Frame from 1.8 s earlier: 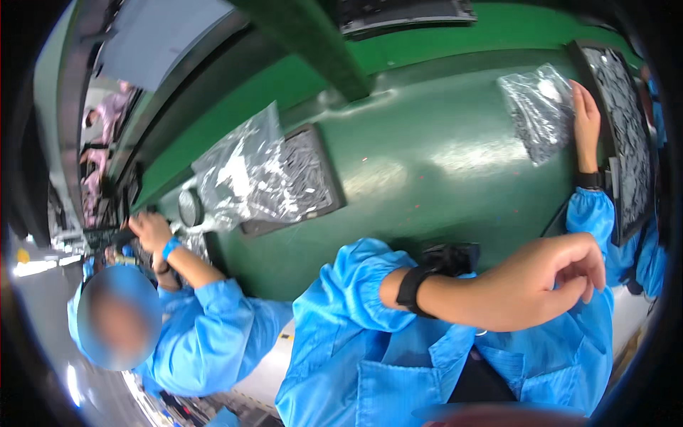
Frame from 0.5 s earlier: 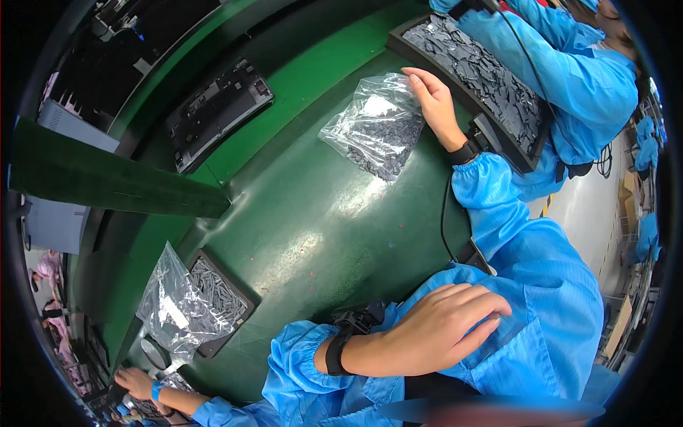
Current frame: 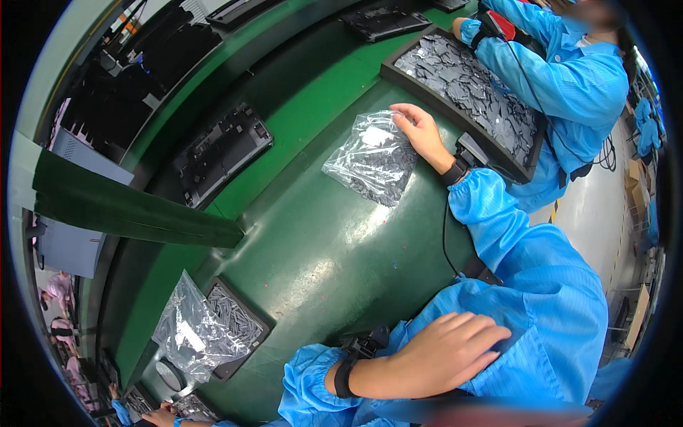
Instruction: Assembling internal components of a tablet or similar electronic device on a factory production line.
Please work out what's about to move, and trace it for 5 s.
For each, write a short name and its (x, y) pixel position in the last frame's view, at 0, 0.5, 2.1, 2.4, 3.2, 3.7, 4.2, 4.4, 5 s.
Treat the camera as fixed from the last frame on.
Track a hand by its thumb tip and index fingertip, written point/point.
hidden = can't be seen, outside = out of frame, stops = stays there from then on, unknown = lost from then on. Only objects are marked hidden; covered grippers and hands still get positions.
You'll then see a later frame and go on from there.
open gray tablet chassis: (384, 23) (384, 23) (315, 79) (319, 166) (350, 289) (362, 286) (350, 286) stops
small gray corner plate: hidden hidden hidden hidden (317, 240) (328, 239) (348, 266) stops
left hand: (493, 353)/(505, 327) (479, 367)/(498, 332) (319, 134)/(298, 129) (300, 212)/(281, 193) (303, 246)/(312, 235) (333, 249)/(322, 219) (349, 268)/(343, 263) (264, 292)/(261, 289) (248, 317)/(240, 313)
right hand: (395, 117)/(391, 109) (393, 119)/(390, 110) (359, 102)/(364, 91) (396, 197)/(380, 182) (373, 192)/(372, 189) (369, 193)/(365, 188) (340, 208)/(339, 202) (339, 211)/(338, 206) (342, 210)/(333, 200)

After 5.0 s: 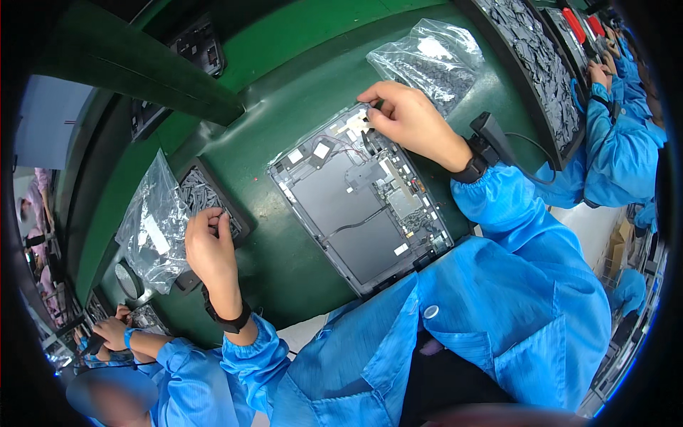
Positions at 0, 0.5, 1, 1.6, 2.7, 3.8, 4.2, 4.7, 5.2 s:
small gray corner plate: (363, 174) (363, 174) (363, 174) (363, 174) (363, 174) (355, 179) (356, 177) (358, 134) (356, 118)
thin gray button strip: hidden (219, 210) (200, 217) (317, 173) (341, 115) hidden hidden hidden hidden
left hand: (223, 218)/(215, 211) (222, 213)/(214, 210) (205, 217)/(201, 218) (310, 182)/(297, 158) (333, 122)/(331, 118) (347, 194)/(338, 180) (348, 193)/(333, 173) (346, 130)/(344, 125) (332, 122)/(331, 114)
right hand: (372, 112)/(364, 97) (377, 110)/(373, 99) (374, 112)/(361, 99) (374, 106)/(367, 90) (355, 113)/(360, 107) (378, 178)/(371, 161) (377, 178)/(368, 159) (391, 153)/(375, 144) (377, 145)/(363, 130)

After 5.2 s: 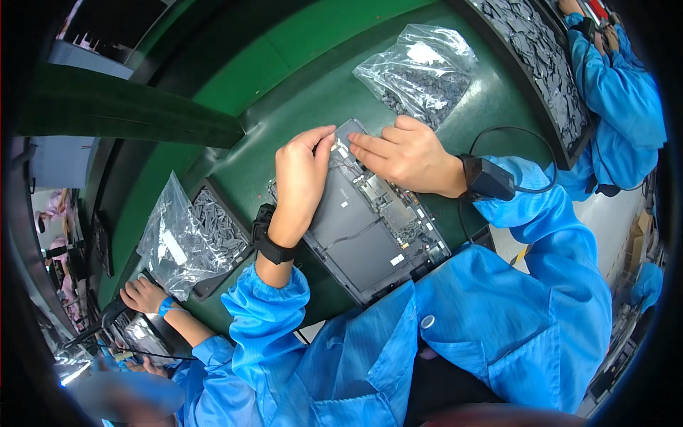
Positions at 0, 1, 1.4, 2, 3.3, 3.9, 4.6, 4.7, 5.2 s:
open gray tablet chassis: (360, 213) (362, 219) (357, 225) (345, 223) (353, 220) (353, 221) (357, 195) (356, 180) (338, 56)
small gray corner plate: (350, 133) (357, 131) (351, 144) (342, 139) (334, 139) (333, 142) (268, 129) (265, 123) (271, 51)
left hand: (330, 138)/(330, 129) (319, 238)/(294, 209) (314, 248)/(300, 219) (320, 237)/(296, 205) (348, 152)/(342, 144) (349, 162)/(337, 151) (278, 117)/(287, 123) (277, 112)/(288, 119) (274, 128)/(250, 107)
right hand: (374, 158)/(358, 145) (361, 148)/(352, 120) (382, 152)/(376, 118) (356, 147)/(343, 126) (422, 226)/(401, 194) (435, 259)/(414, 217) (457, 214)/(424, 175) (456, 163)/(437, 135) (432, 20)/(416, 19)

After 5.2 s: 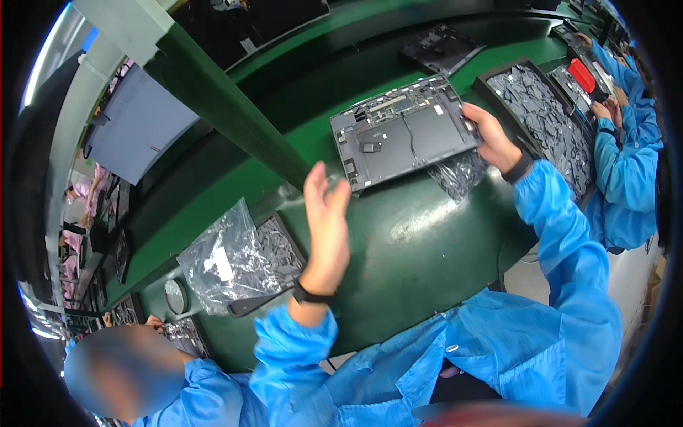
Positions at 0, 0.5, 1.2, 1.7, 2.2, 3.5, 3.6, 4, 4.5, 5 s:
open gray tablet chassis: (406, 132) (321, 105) (300, 120) stops
open gray tablet chassis: (441, 50) (441, 50) (419, 55) (423, 61) (423, 103) (393, 254) stops
thin gray button strip: hidden hidden hidden hidden hidden hidden hidden (287, 268) (275, 252) (360, 253)
left hand: (344, 182)/(322, 164) (402, 259)/(392, 243) (401, 262)/(394, 246) (403, 251)/(401, 239) (415, 151)/(416, 149) (306, 270)/(304, 267) (284, 271)/(280, 264) (287, 272)/(283, 267) (274, 256)/(273, 254) (362, 254)/(363, 241)
right hand: (462, 108)/(451, 107) (373, 76)/(370, 82) (424, 32)/(423, 30) (448, 46)/(456, 49) (484, 117)/(473, 114) (433, 260)/(422, 247) (437, 260)/(425, 248) (428, 169)/(429, 164) (439, 155)/(441, 151) (408, 180)/(406, 178)

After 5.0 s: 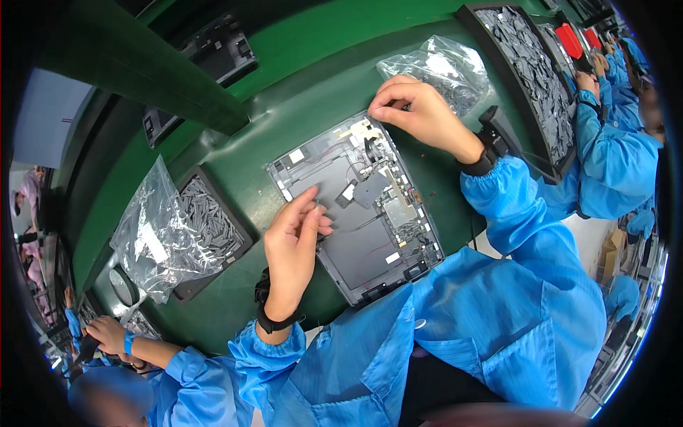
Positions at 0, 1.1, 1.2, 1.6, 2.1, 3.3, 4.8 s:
small gray corner plate: (370, 190) (370, 190) (370, 190) (370, 190) (370, 190) (370, 190) (371, 127)
thin gray button strip: (317, 208) (321, 209) (321, 207) (344, 184) (348, 118) (347, 119) hidden
left hand: (319, 210)/(319, 191) (319, 214)/(316, 194) (320, 212)/(317, 191) (345, 190)/(324, 156) (326, 125)/(324, 114) (342, 126)/(340, 119) (342, 120)/(341, 106)
right hand: (377, 113)/(375, 111) (380, 119)/(369, 106) (381, 118)/(371, 103) (354, 182)/(345, 175) (377, 107)/(373, 99) (369, 120)/(371, 115) (388, 156)/(378, 145)

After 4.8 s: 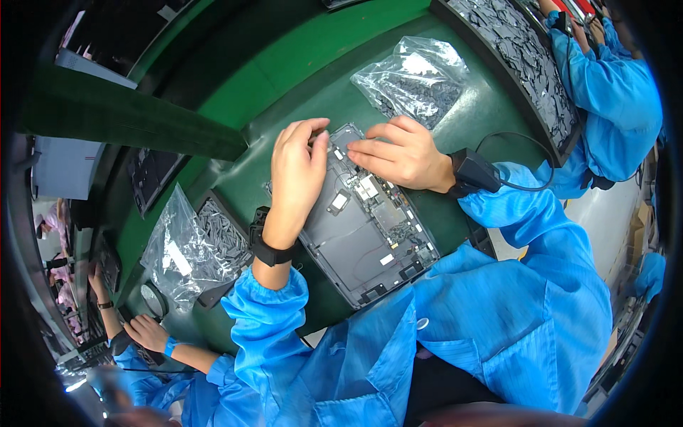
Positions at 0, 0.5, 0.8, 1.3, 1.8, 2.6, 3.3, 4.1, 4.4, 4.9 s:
open gray tablet chassis: (355, 219) (355, 219) (355, 219) (355, 219) (354, 223) (225, 60) (194, 91) stops
open gray tablet chassis: hidden (333, 1) (333, 1) (333, 1) (333, 1) (333, 1) outside (352, 197) (357, 213) (361, 209)
left hand: (323, 136)/(322, 124) (328, 139)/(329, 130) (328, 138)/(328, 131) (301, 176)/(277, 150) (339, 246)/(336, 226) (360, 162)/(349, 141) (341, 115)/(344, 101) (302, 199)/(306, 182) (320, 231)/(307, 206) (225, 251)/(221, 244)
right hand: (369, 163)/(358, 154) (363, 158)/(352, 150) (368, 161)/(353, 147) (383, 136)/(365, 122) (419, 187)/(404, 149) (271, 32)/(273, 26) outside (421, 187)/(416, 179) (385, 155)/(383, 150) (389, 111)/(388, 105)

